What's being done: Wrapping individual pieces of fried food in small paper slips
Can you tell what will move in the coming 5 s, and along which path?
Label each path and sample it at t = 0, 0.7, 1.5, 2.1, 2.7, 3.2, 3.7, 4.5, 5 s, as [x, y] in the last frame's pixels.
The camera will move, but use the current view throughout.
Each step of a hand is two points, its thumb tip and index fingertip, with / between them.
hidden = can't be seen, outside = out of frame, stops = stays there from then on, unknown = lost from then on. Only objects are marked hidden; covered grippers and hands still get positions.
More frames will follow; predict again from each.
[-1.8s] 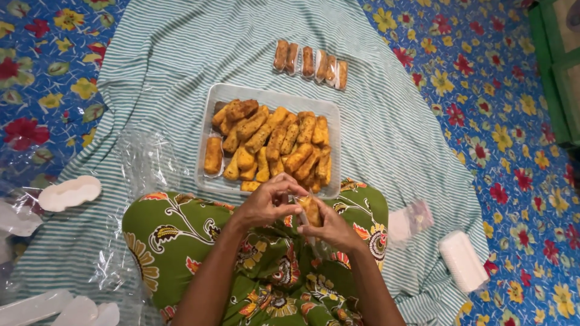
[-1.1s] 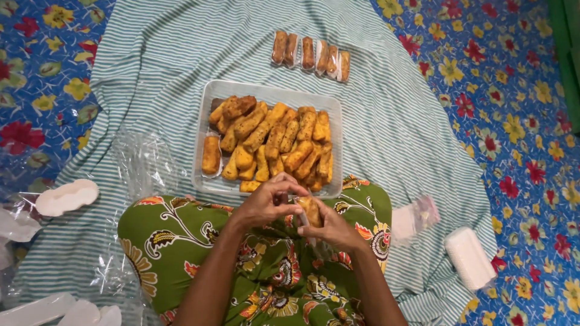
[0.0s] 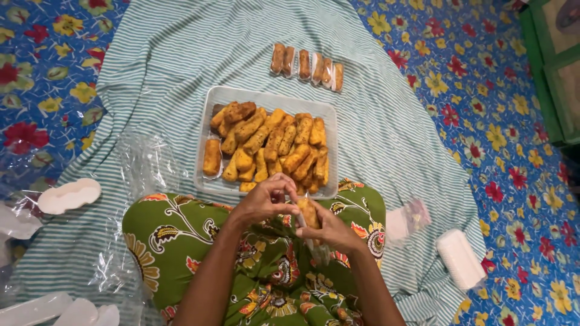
fried roll on white paper slip in clear wrapper: [308, 216] [309, 209] [306, 212] [307, 212] [329, 182] [339, 171] [337, 172] [343, 173] [341, 174]
left hand: [298, 212]/[298, 199] [297, 197]/[300, 190] [284, 194]/[298, 192] [291, 197]/[295, 194] [294, 187]/[293, 187] [297, 189]/[308, 181] [297, 203]/[315, 187] [297, 211]/[322, 187] [308, 194]/[303, 174]
right hand: [303, 240]/[303, 204] [301, 229]/[298, 198] [301, 233]/[298, 200] [300, 233]/[297, 201] [337, 171]/[329, 172] [352, 166]/[338, 163] [344, 170]/[338, 163] [328, 179]/[346, 172] [328, 180]/[342, 174]

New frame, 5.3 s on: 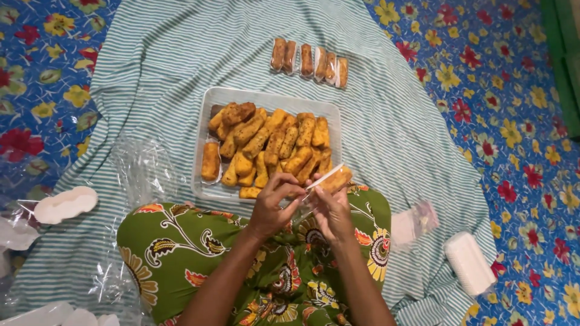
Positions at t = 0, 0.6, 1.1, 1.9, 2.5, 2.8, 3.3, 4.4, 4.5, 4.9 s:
left hand: [304, 196]/[304, 189] [303, 195]/[308, 196] [310, 208]/[312, 204] [302, 202]/[296, 202] [315, 209]/[311, 196] [316, 207]/[308, 201] [309, 206]/[302, 208] [302, 199]/[308, 196] [304, 200]/[304, 201] [310, 202]/[310, 199]
right hand: [318, 190]/[332, 179] [320, 189]/[333, 180] [311, 199]/[330, 180] [316, 200]/[339, 180] [322, 191]/[339, 172] [323, 201]/[341, 170] [310, 200]/[335, 179] [313, 194]/[336, 175] stops

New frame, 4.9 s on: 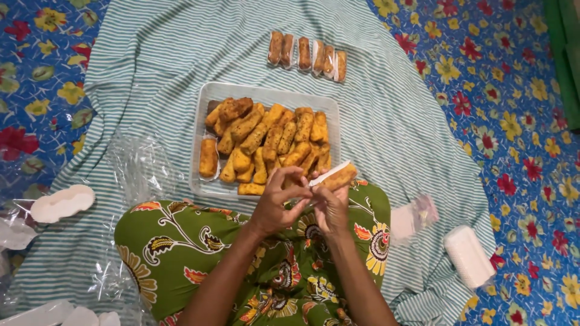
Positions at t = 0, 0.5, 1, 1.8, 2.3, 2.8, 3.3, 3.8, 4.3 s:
left hand: [309, 199]/[309, 195] [312, 204]/[306, 200] [309, 200]/[304, 201] [304, 196]/[295, 193] [305, 199]/[306, 196] [310, 207]/[310, 194] [308, 199]/[310, 193] [310, 193]/[308, 194] [318, 208]/[310, 202]
right hand: [313, 189]/[336, 172] [309, 192]/[334, 176] [312, 203]/[333, 177] [317, 198]/[338, 173] [319, 198]/[340, 173] [314, 202]/[338, 176] [313, 201]/[335, 174] [311, 195]/[337, 171] [313, 192]/[336, 171]

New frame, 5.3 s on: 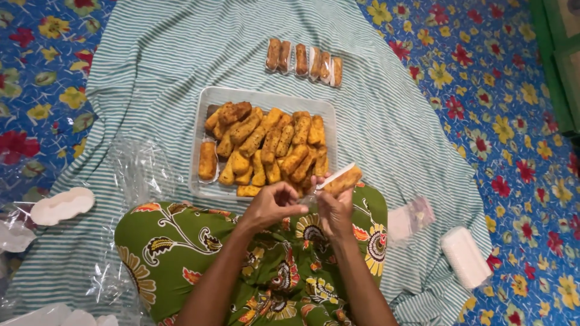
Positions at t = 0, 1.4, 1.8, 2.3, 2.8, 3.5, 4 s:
fried roll on white paper slip in clear wrapper: [342, 181] [338, 180] [330, 183] [304, 202] [303, 208] [295, 215] [301, 212]
left hand: [304, 212]/[297, 199] [306, 206]/[305, 205] [305, 197]/[298, 191] [302, 194]/[290, 182] [311, 214]/[301, 178] [306, 206]/[296, 179] [286, 181]/[290, 174]
right hand: [314, 195]/[340, 177] [311, 196]/[340, 172] [307, 206]/[329, 172] [297, 240]/[312, 185] [299, 245]/[309, 188] [300, 252]/[302, 201] [300, 246]/[303, 191]

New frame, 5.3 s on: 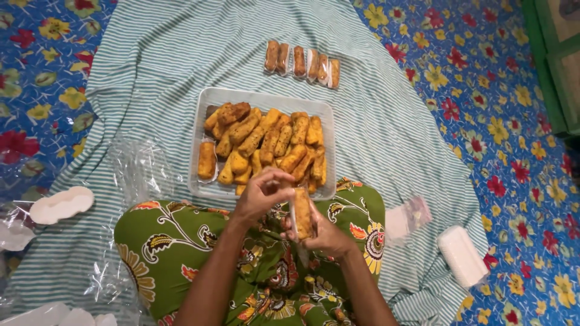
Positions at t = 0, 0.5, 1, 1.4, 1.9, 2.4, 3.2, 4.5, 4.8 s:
fried roll on white paper slip in clear wrapper: [302, 213] [297, 215] [295, 215] [299, 212] [302, 210] [300, 212] [306, 201] [331, 183] [325, 183]
left hand: [295, 195]/[292, 180] [290, 185]/[288, 183] [297, 195]/[291, 179] [296, 190]/[293, 185] [297, 197]/[290, 177] [292, 188]/[281, 166] [302, 199]/[293, 172] [308, 214]/[307, 201] [306, 209]/[306, 204]
right hand: [297, 245]/[300, 188] [295, 249]/[299, 194] [297, 249]/[297, 195] [298, 242]/[299, 191] [296, 244]/[307, 192] [297, 246]/[304, 193] [299, 231]/[310, 186] [310, 204]/[326, 180] [325, 186]/[323, 177]

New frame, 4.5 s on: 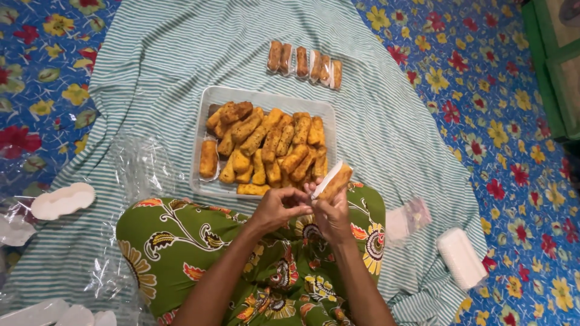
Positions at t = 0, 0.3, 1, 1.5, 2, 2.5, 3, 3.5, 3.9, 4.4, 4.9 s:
fried roll on white paper slip in clear wrapper: [333, 183] [327, 182] [321, 185] [315, 196] [315, 203] [306, 208] [305, 208] [305, 214] stops
left hand: [310, 213]/[309, 200] [307, 208]/[308, 203] [306, 194]/[299, 200] [306, 197]/[294, 204] [303, 192]/[294, 193] [295, 182]/[301, 176] [286, 175]/[291, 177] [286, 196]/[301, 190] [285, 199]/[301, 195] stops
right hand: [311, 203]/[328, 179] [327, 186]/[325, 177] [329, 185]/[316, 176] [318, 196]/[312, 182] [314, 205]/[310, 186] [308, 211]/[306, 190] [296, 232]/[302, 190] [296, 242]/[300, 199] stops

